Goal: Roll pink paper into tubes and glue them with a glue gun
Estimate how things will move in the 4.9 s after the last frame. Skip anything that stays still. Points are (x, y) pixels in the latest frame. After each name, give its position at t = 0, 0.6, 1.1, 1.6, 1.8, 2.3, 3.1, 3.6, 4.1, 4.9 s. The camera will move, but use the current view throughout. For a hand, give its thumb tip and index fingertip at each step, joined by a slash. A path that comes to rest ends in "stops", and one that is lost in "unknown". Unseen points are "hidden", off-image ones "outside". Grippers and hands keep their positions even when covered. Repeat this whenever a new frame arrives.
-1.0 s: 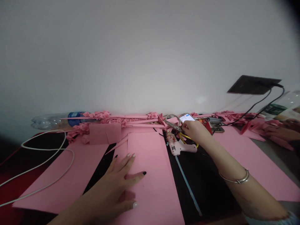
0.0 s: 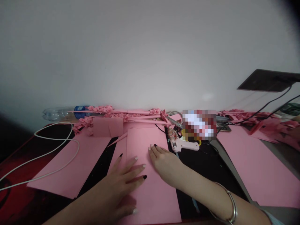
pink paper sheet: (148, 166) (147, 165) (146, 166) (148, 181) stops
left hand: (133, 204)/(150, 181) (133, 145)/(129, 150) (136, 138)/(140, 132) (137, 153)/(144, 152) (133, 156)/(144, 152) (134, 164)/(145, 153) (142, 169)/(148, 154) stops
right hand: (159, 162)/(148, 150) (156, 141)/(155, 141) (155, 136)/(152, 139) (157, 154)/(148, 150) (157, 155)/(148, 149) (153, 164)/(149, 150) (153, 167)/(149, 151) stops

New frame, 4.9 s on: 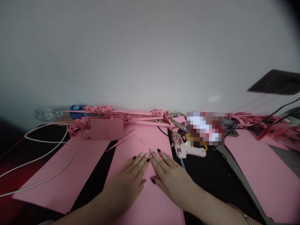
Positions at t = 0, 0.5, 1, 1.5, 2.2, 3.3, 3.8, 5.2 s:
left hand: (143, 177)/(150, 161) (135, 179)/(139, 161) (133, 160)/(131, 169) (136, 158)/(138, 161) (138, 157)/(140, 159) (141, 177)/(150, 163) (129, 168)/(134, 165) (132, 159)/(136, 161)
right hand: (154, 176)/(149, 157) (161, 175)/(162, 156) (167, 157)/(166, 158) (161, 161)/(162, 160) (161, 158)/(156, 156) (151, 178)/(152, 157) (171, 165)/(167, 163) (163, 162)/(161, 162)

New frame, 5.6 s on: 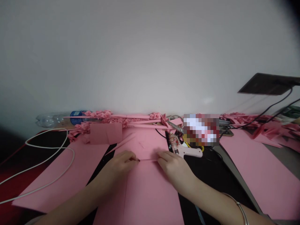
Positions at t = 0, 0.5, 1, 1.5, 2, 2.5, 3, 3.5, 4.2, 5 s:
pink paper sheet: (152, 190) (146, 194) (149, 190) (150, 189) (151, 188) (148, 191) (151, 194) (151, 191) (148, 192) (148, 195)
left hand: (133, 163)/(138, 167) (137, 181)/(148, 165) (128, 182)/(136, 167) (131, 160)/(130, 168) (135, 160)/(133, 170) (136, 188)/(147, 167) (126, 184)/(134, 171) (127, 162)/(131, 163) (130, 171)/(136, 163) (127, 182)/(134, 166)
right hand: (161, 163)/(159, 163) (147, 178)/(148, 161) (164, 177)/(164, 162) (162, 159)/(159, 160) (161, 158)/(159, 163) (154, 178)/(150, 164) (170, 173)/(166, 164) (162, 162)/(160, 163) (161, 166)/(155, 165) (168, 179)/(162, 168)

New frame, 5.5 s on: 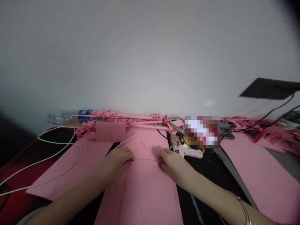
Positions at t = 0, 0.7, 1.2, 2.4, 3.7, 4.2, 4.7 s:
pink paper sheet: (149, 186) (150, 193) (146, 193) (151, 181) (149, 178) (148, 174) (146, 175)
left hand: (132, 156)/(132, 165) (129, 170)/(139, 168) (136, 187)/(151, 171) (132, 157)/(136, 163) (133, 155)/(134, 156) (132, 154)/(137, 159) (135, 165)/(146, 161)
right hand: (166, 161)/(160, 161) (164, 165)/(161, 171) (152, 182)/(146, 168) (161, 158)/(159, 161) (163, 157)/(159, 158) (161, 158)/(158, 161) (155, 166)/(149, 157)

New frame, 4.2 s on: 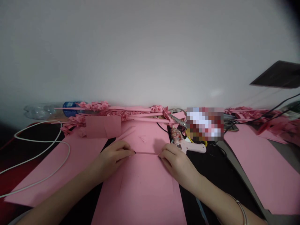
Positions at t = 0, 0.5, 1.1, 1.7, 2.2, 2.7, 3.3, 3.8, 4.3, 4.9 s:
pink paper sheet: (148, 173) (146, 174) (148, 174) (148, 174) (138, 154) (136, 152) (142, 165) (148, 171) (151, 172) (144, 169)
left hand: (130, 152)/(135, 157) (133, 164)/(145, 159) (128, 163)/(131, 164) (129, 154)/(128, 158) (121, 139)/(120, 138) (120, 138)/(120, 137) (127, 145)/(126, 145) (128, 152)/(131, 154) unknown
right hand: (162, 155)/(159, 159) (156, 164)/(149, 154) (169, 165)/(166, 164) (166, 157)/(162, 158) (172, 148)/(166, 141) (167, 156)/(165, 155) (175, 131)/(168, 127) (160, 156)/(157, 157) (165, 158)/(156, 152) (148, 173)/(143, 157)

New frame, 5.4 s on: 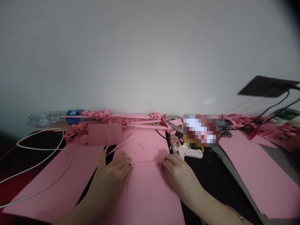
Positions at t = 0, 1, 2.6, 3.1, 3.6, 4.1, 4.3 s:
pink paper sheet: (150, 179) (149, 175) (148, 172) (149, 171) (148, 167) stops
left hand: (128, 167)/(132, 173) (130, 176)/(135, 178) unknown
right hand: (166, 166)/(163, 169) (162, 177)/(153, 161) (163, 176)/(157, 169) (166, 174)/(160, 168) (166, 169)/(161, 169) (165, 174)/(161, 178) (158, 176)/(150, 168)

